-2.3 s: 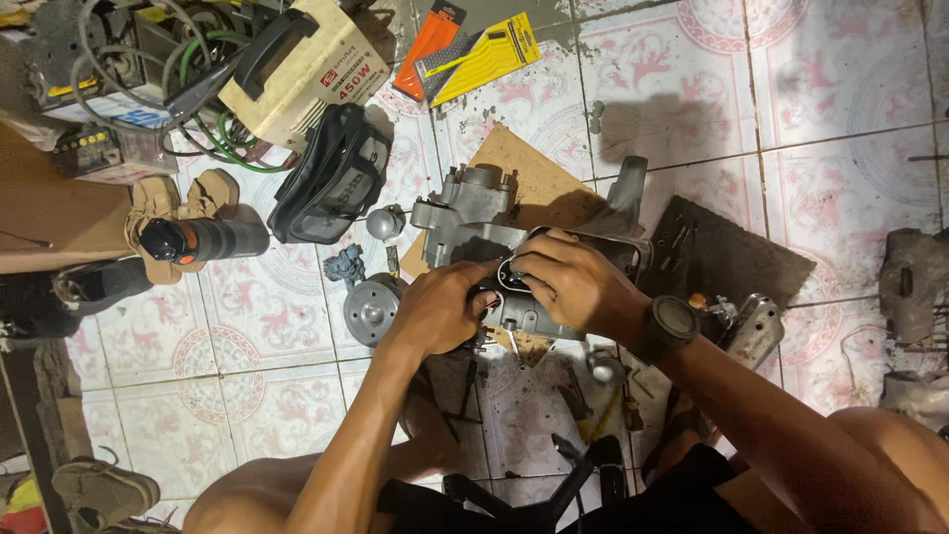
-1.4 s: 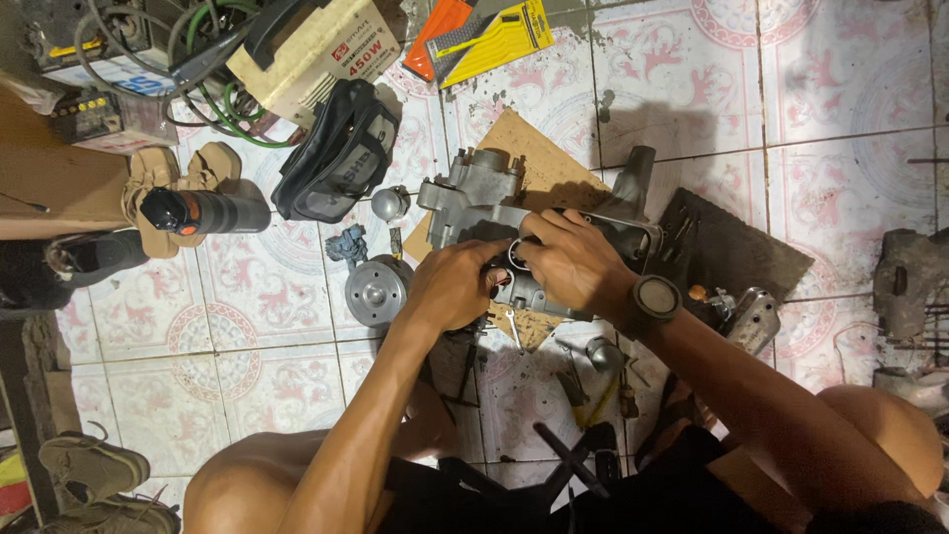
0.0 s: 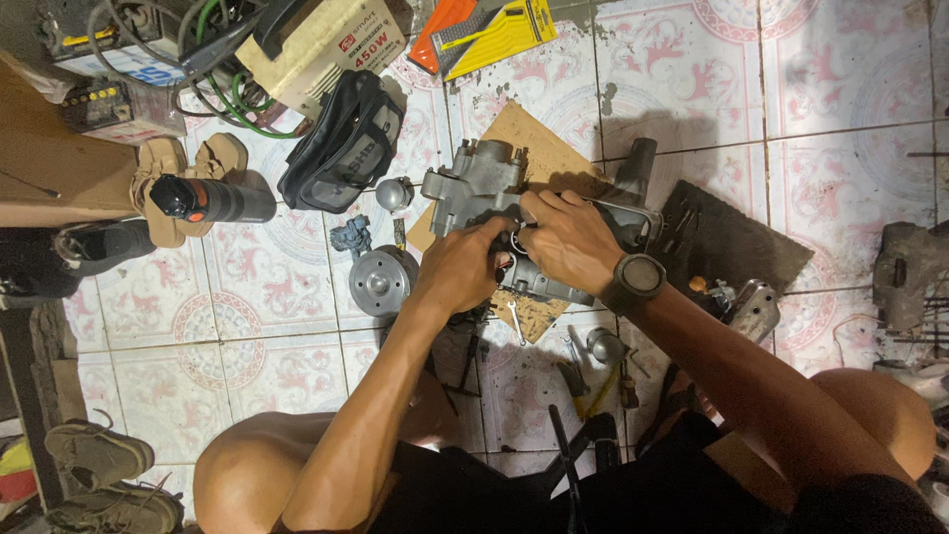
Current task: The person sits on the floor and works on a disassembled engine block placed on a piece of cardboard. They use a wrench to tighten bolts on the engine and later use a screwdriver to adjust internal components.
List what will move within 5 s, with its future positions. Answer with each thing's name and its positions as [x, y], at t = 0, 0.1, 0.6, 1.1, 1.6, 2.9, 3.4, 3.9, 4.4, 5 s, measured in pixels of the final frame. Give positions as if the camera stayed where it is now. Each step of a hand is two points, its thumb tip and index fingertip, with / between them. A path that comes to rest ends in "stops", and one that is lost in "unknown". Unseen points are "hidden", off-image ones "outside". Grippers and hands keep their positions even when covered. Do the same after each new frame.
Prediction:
metal T-handle socket wrench: [470, 360] [470, 360] [470, 360] [470, 360] [468, 374] [597, 216] [550, 202] [544, 207] [540, 220] [529, 234]
left hand: [500, 257]/[510, 233] [501, 258]/[512, 230] [520, 282]/[534, 268] [483, 355]/[483, 352] [420, 388]/[414, 366] [490, 287]/[499, 273] [483, 238]/[494, 224] [488, 242]/[499, 232] [494, 241]/[507, 236] [531, 260]/[538, 237]
right hand: [526, 244]/[539, 247] [526, 243]/[539, 245] [567, 300]/[570, 301] [521, 385]/[520, 377] [470, 366]/[470, 366] [567, 263]/[564, 243] [534, 226]/[542, 236] [525, 229]/[533, 244] [525, 241]/[533, 253] [533, 250]/[531, 246]

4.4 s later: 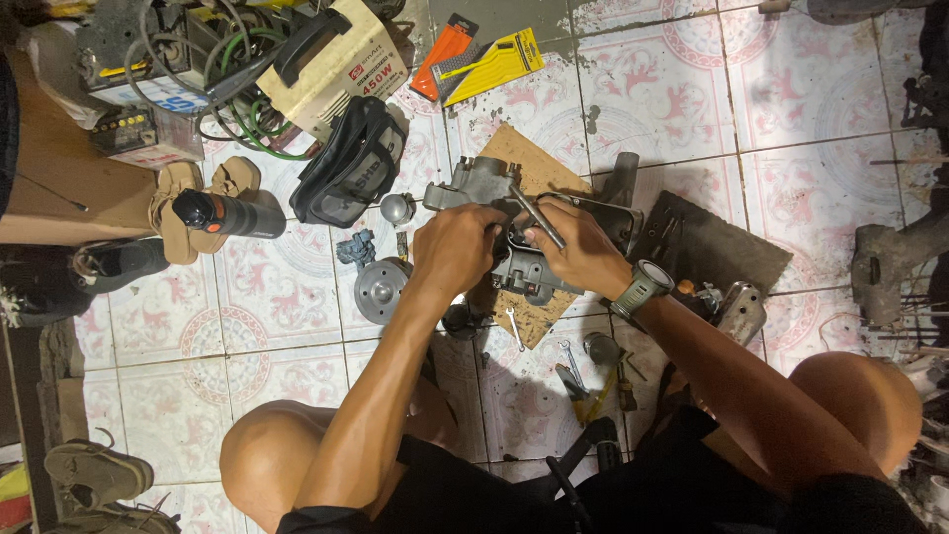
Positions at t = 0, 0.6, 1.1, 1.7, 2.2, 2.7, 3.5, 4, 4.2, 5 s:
metal T-handle socket wrench: [535, 217] [528, 233] [532, 235] [538, 240] [539, 229] [537, 231] stops
left hand: [494, 230]/[506, 227] [528, 247]/[534, 225] [533, 239]/[525, 228] [533, 241]/[538, 231] [530, 236]/[536, 228] [532, 233]/[539, 227] [532, 237]/[538, 220] [529, 237]/[533, 235] [535, 237]/[535, 231] [535, 242]/[532, 234]
right hand: [522, 226]/[529, 236] [529, 239]/[528, 235] [527, 238]/[524, 233] [528, 237]/[519, 230] [531, 237]/[529, 240] [539, 240]/[528, 232] [535, 240]/[523, 230] [536, 243]/[536, 246] [542, 238]/[529, 235] [545, 222]/[545, 204]

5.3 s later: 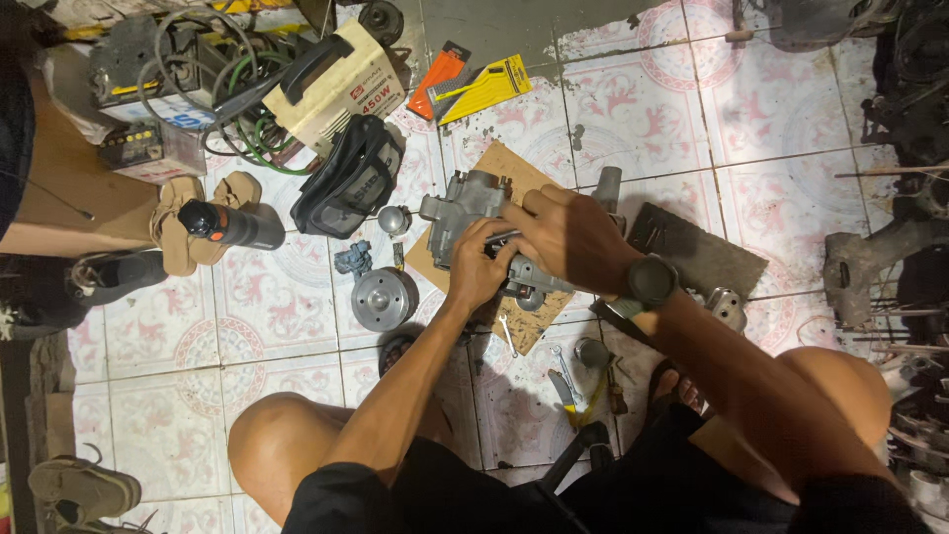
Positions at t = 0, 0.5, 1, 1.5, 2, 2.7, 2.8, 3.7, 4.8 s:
right hand: [513, 242]/[512, 222] [536, 251]/[531, 222] [551, 219]/[506, 211] [531, 252]/[526, 218] [508, 238]/[538, 239] [521, 226]/[532, 228] [558, 219]/[484, 206] [509, 229]/[500, 190] [534, 219]/[498, 215]

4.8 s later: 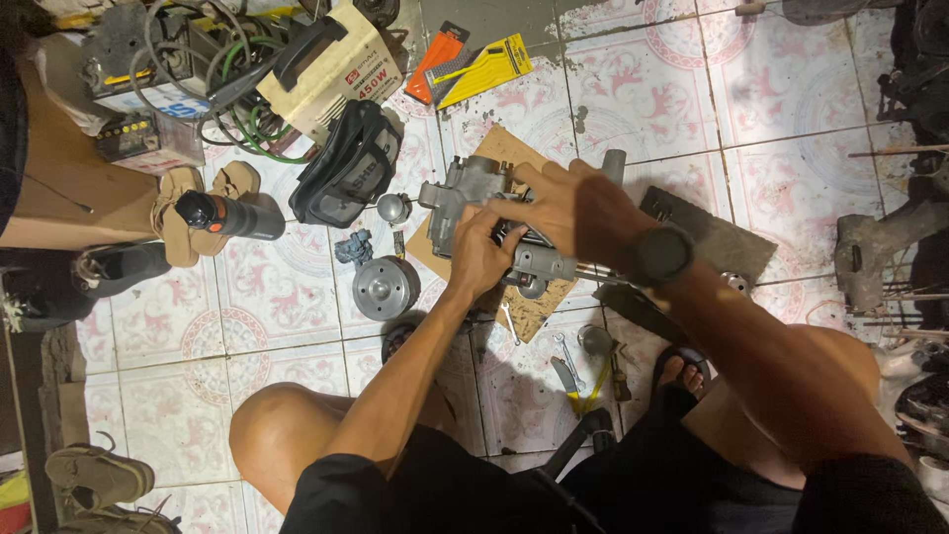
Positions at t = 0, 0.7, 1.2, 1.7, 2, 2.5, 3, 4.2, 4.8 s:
metal T-handle socket wrench: [525, 230] [522, 219] [522, 210] [526, 225] [523, 209] [521, 222] [528, 227] [518, 221] [520, 219]
right hand: [533, 207]/[495, 203] [498, 216]/[502, 183] [520, 219]/[538, 217] [535, 218]/[517, 199] [522, 230]/[542, 231] [522, 228]/[532, 202] [538, 221]/[516, 202] [525, 218]/[493, 205] [507, 219]/[512, 185]

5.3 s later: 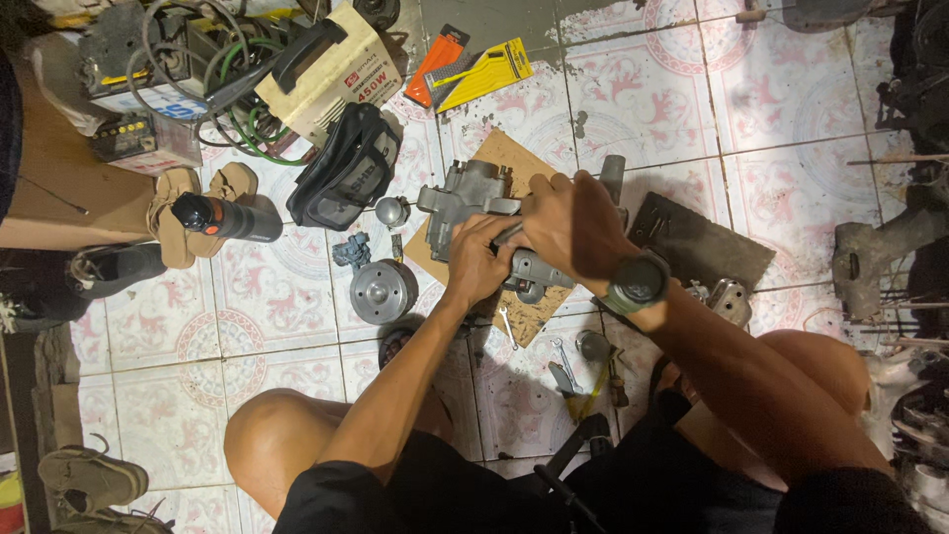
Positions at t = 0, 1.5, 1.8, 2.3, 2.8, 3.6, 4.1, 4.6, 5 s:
left hand: [515, 240]/[521, 228] [514, 242]/[521, 226] [514, 238]/[517, 239] [517, 235]/[519, 231] [518, 234]/[522, 230] [511, 239]/[517, 242] [516, 237]/[519, 237] [546, 273]/[516, 259] [608, 317]/[613, 308]
right hand: [526, 227]/[529, 212] [525, 237]/[527, 211] [518, 228]/[538, 240] [532, 228]/[509, 205] [520, 208]/[518, 200] [518, 227]/[538, 225] [518, 214]/[546, 223] [676, 212]/[674, 221] [670, 247]/[672, 242]

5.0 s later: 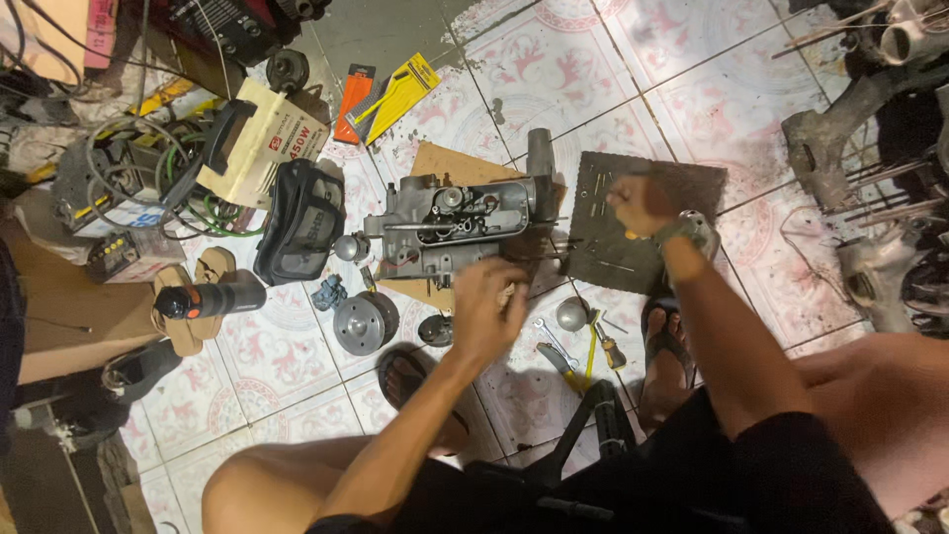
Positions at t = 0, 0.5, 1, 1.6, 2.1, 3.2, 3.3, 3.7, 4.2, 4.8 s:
metal T-handle socket wrench: [426, 227] [426, 227] [426, 227] [426, 227] [441, 222] [446, 222] [447, 220] [439, 221] stops
left hand: [525, 287]/[524, 277] [582, 248]/[568, 223] [581, 245]/[565, 227] [537, 269]/[540, 254] [425, 261]/[413, 256] [435, 241]/[426, 226] stops
right hand: [606, 200]/[609, 194] [588, 203]/[589, 193] [587, 207]/[591, 198] [537, 182]/[540, 166] [475, 221]/[475, 210] [490, 201]/[500, 186] [494, 197]/[503, 189] [493, 206]/[502, 209] [480, 211]/[493, 207] [491, 238]/[477, 219]

